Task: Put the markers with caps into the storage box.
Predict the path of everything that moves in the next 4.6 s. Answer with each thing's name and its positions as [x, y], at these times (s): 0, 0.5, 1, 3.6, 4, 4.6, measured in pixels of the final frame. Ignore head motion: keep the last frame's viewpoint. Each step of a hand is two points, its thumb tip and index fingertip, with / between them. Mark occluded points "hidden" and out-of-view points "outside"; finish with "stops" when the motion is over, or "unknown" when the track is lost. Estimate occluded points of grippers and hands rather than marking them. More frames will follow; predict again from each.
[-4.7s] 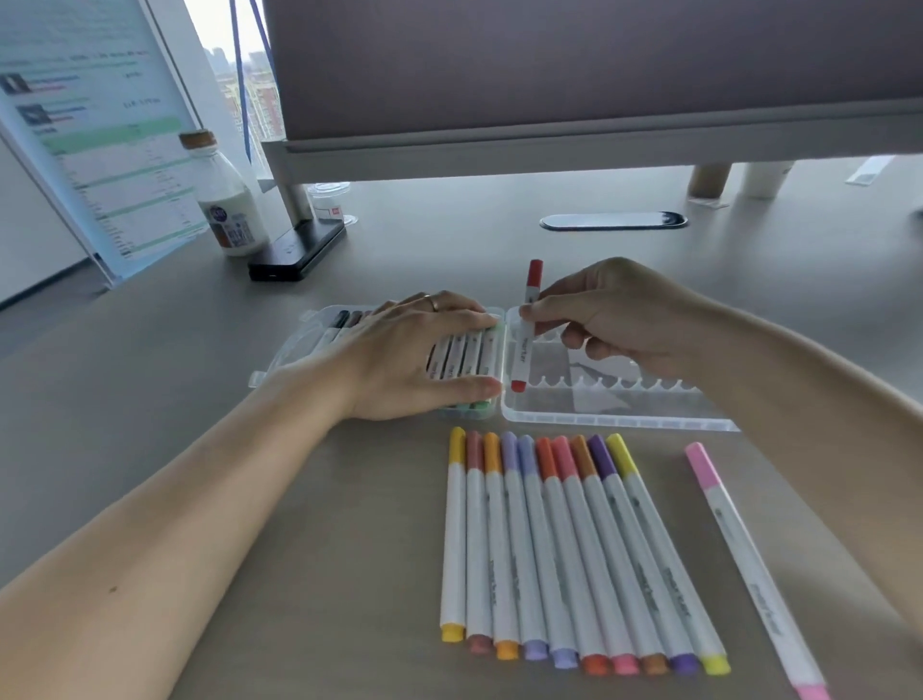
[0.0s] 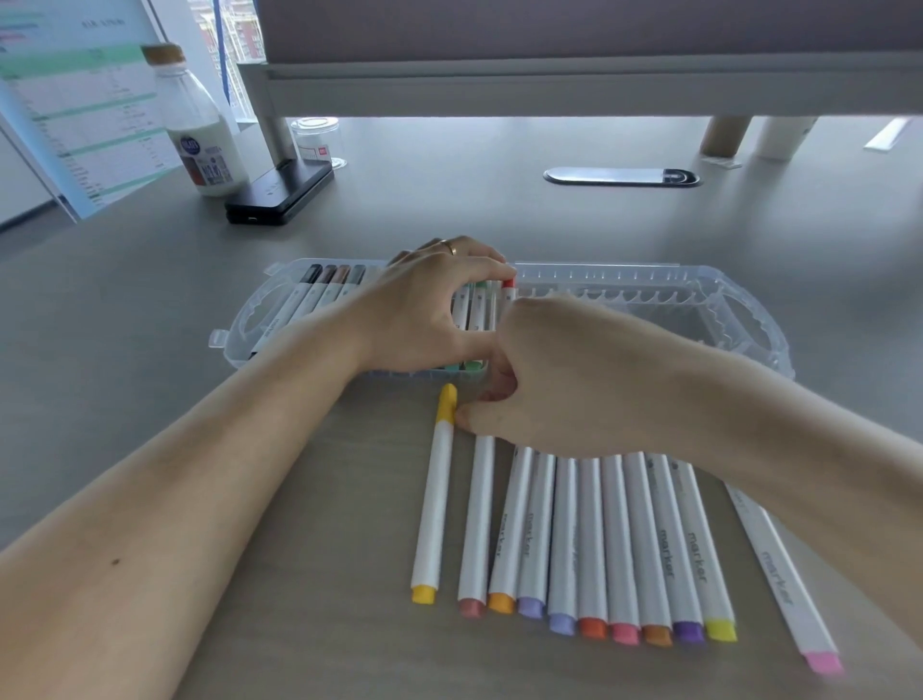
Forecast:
white marker with dusty rose cap: hidden hidden [512, 420] [510, 324] stops
white marker with red-orange cap: [590, 531] [590, 531] [590, 531] hidden hidden [579, 396]
left hand: [514, 333]/[515, 278] [519, 336]/[515, 277] [508, 344]/[519, 298] [536, 347]/[517, 274] stops

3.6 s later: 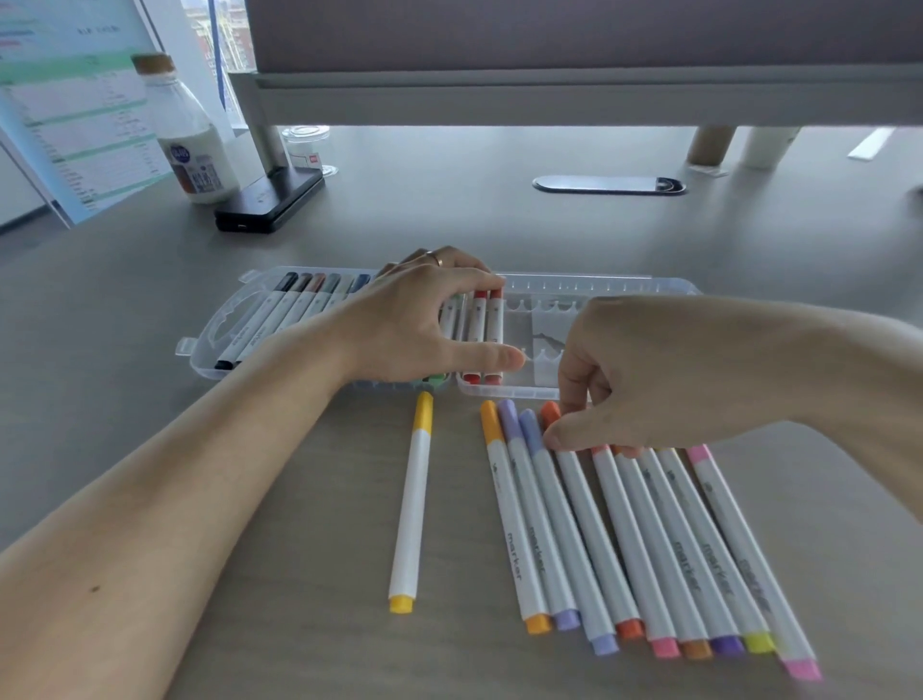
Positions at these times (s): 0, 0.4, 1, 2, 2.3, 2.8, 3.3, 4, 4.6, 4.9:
white marker with red-orange cap: hidden hidden [557, 404] [521, 319] [513, 333] stops
white marker with coral pink cap: [627, 534] [627, 534] [627, 534] [627, 534] [627, 534] [627, 534] [627, 534] [627, 534] [624, 520] [555, 345]
left hand: [520, 355]/[503, 282] [520, 353]/[501, 282] [520, 351]/[501, 281] [534, 370]/[532, 248] [537, 363]/[520, 283] [535, 353]/[516, 284] [535, 364]/[516, 287] [530, 356]/[520, 287] [530, 357]/[521, 286] [532, 351]/[527, 298]

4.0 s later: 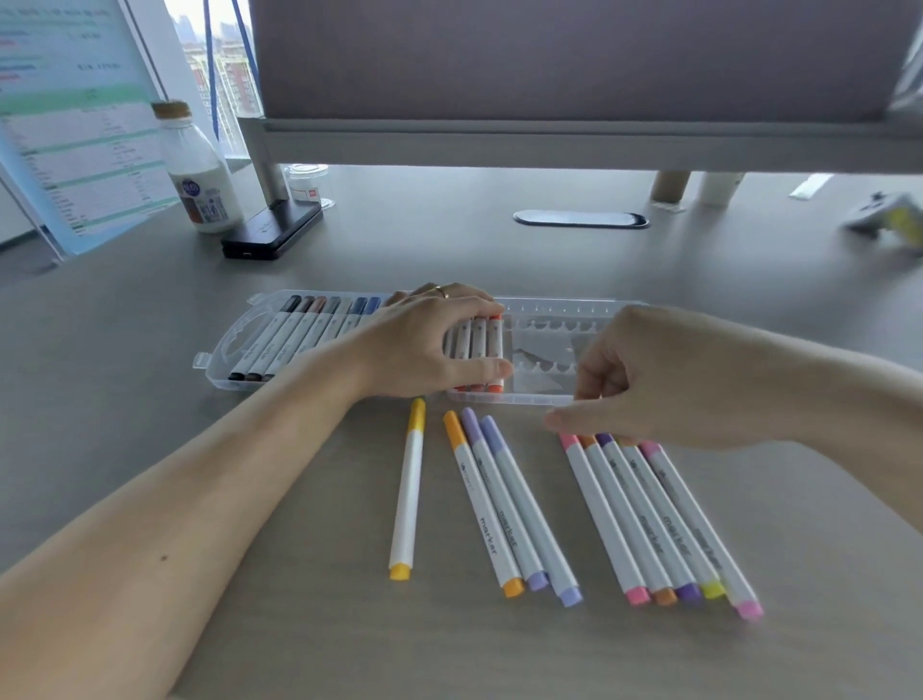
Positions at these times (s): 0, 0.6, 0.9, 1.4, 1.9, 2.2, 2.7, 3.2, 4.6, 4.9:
white marker with coral pink cap: [600, 511] [584, 493] [527, 353] [523, 324] [518, 327] [518, 332] [514, 346] stops
left hand: [509, 367]/[500, 308] [508, 368]/[501, 307] [510, 362]/[507, 318] [509, 367]/[502, 309] [518, 337]/[502, 240] [526, 365]/[513, 273] [525, 370]/[511, 308] [523, 370]/[508, 309] [532, 371]/[518, 309] [532, 372]/[519, 308]
right hand: [542, 413]/[597, 432] [546, 441]/[606, 448] [503, 299]/[515, 348] [524, 310]/[517, 328] [496, 307]/[512, 322] [488, 311]/[511, 322] [502, 333]/[514, 334] [504, 341]/[513, 335] [604, 402]/[662, 427] [639, 436]/[695, 463]

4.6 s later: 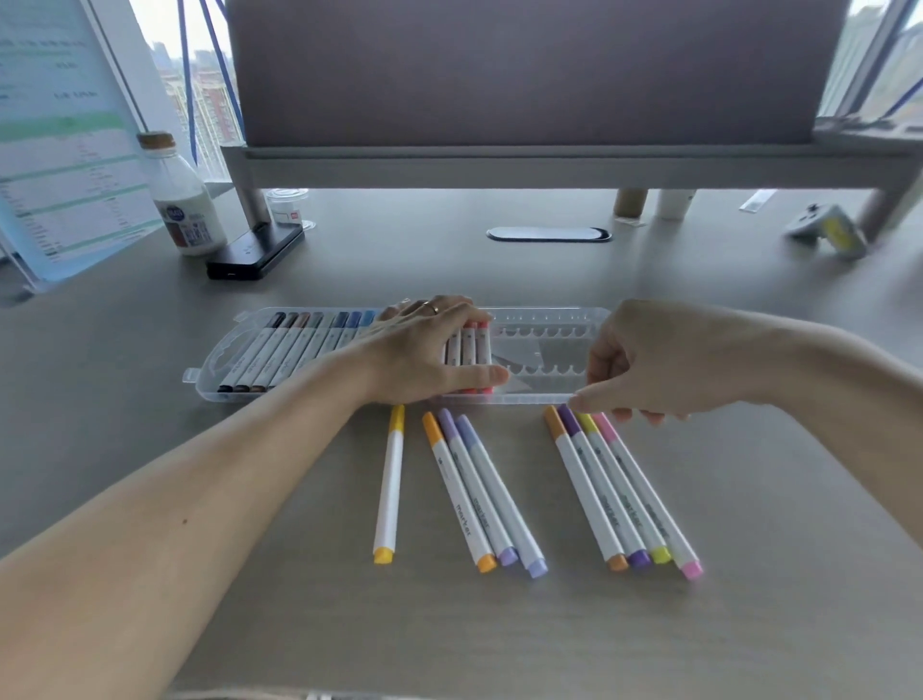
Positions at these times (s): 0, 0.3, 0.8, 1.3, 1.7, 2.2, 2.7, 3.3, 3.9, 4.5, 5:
white marker with light pink cap: [645, 492] [645, 492] [641, 490] [547, 352] [507, 331] [496, 345] [486, 355] [487, 357] [487, 359] [485, 357] [442, 354]
left hand: [502, 373]/[489, 318] [502, 374]/[490, 317] [502, 371]/[489, 316] [498, 361]/[489, 312] [479, 341]/[488, 309] [484, 346]/[484, 305] [469, 352]/[472, 308] [498, 370]/[486, 312] [497, 374]/[486, 314] [495, 371]/[487, 314] [494, 366]/[485, 313]
right hand: [565, 397]/[617, 418] [597, 426]/[647, 448] [580, 418]/[631, 456] [523, 307]/[526, 332] [493, 303]/[498, 315] [474, 327]/[489, 315] [477, 344]/[488, 324] [481, 353]/[486, 330] [479, 356]/[486, 333] [490, 326]/[496, 310] [498, 423]/[546, 433]

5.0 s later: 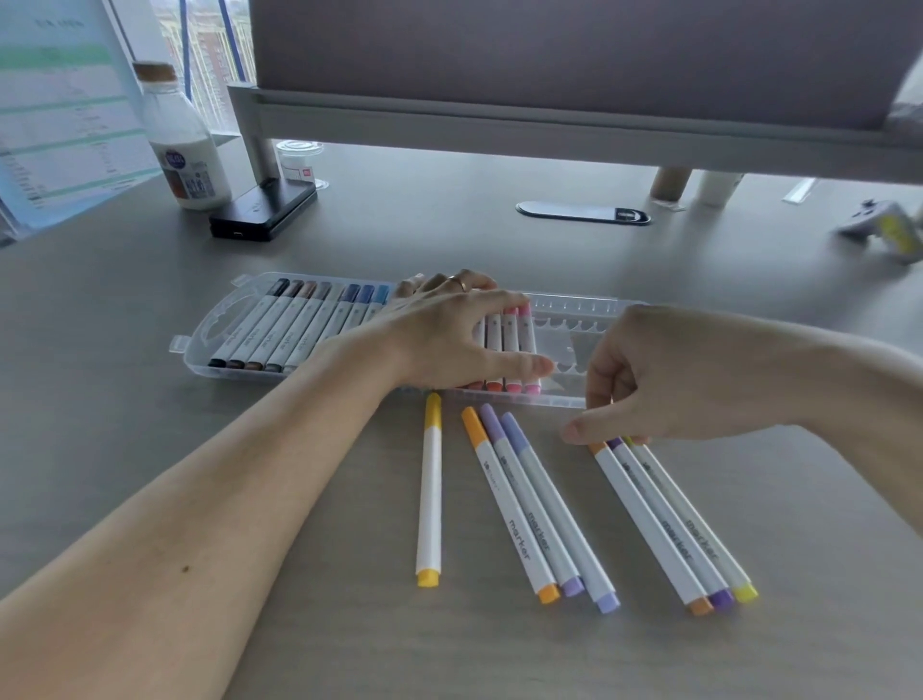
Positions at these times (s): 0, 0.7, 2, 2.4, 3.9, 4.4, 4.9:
white marker with brown cap: [642, 512] [633, 512] [530, 309] [502, 323] [496, 342] stops
white marker with orange cap: [508, 504] [508, 504] [508, 504] [508, 504] [508, 504] [501, 478] [494, 454]
clear plastic marker storage box: [444, 338] [444, 338] [398, 336] stops
left hand: [544, 358]/[527, 296] [544, 359]/[527, 295] [470, 306]/[471, 278] [516, 368]/[510, 250] [515, 363]/[501, 311] [501, 357]/[501, 301] [481, 361]/[503, 318]
right hand: [554, 426]/[605, 440] [551, 446]/[605, 447] [534, 284]/[511, 280] [497, 315]/[488, 290] [469, 355]/[514, 373] unknown

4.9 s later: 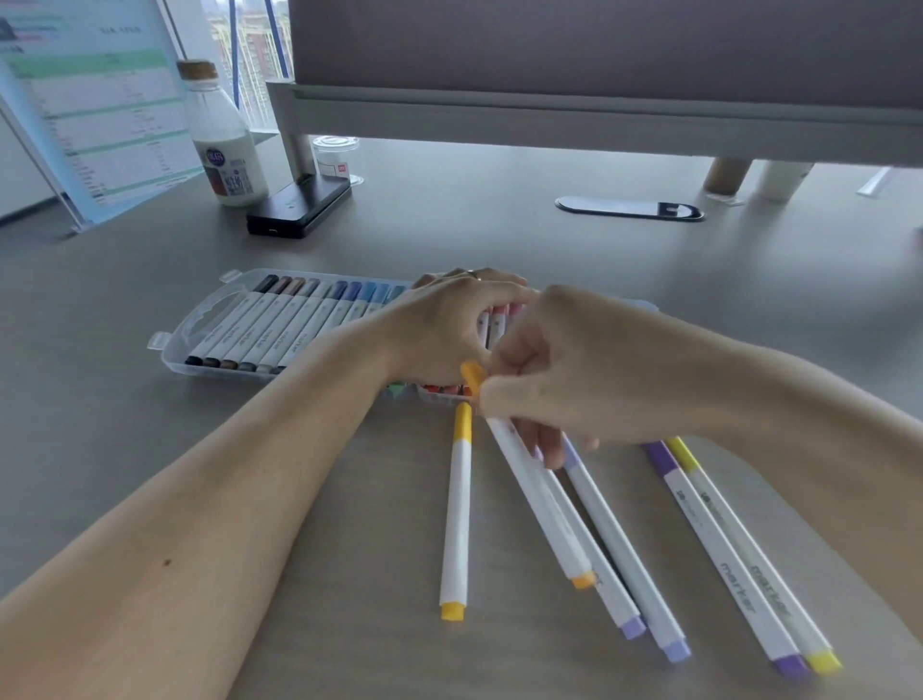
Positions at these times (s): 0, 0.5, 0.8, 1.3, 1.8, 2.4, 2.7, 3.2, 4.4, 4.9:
white marker with orange cap: [528, 475] [553, 302] [583, 290] [564, 313] [558, 329] [552, 342] [553, 347] [554, 351] [545, 333] [545, 333]
left hand: [515, 369]/[540, 323] [545, 379]/[535, 318] [557, 376]/[540, 297] [530, 301]/[532, 270] [570, 376]/[563, 253] [573, 390]/[556, 272] [571, 384]/[552, 283] [575, 378]/[550, 307] [576, 386]/[553, 309] [509, 350]/[549, 300]
right hand: [472, 399]/[501, 439] [554, 269]/[525, 262] [575, 245]/[556, 267] [559, 287]/[541, 300] [543, 312]/[541, 314] [540, 343]/[549, 351] [540, 344]/[552, 359] [537, 345]/[559, 364] [571, 313]/[616, 350] [420, 449]/[514, 460]

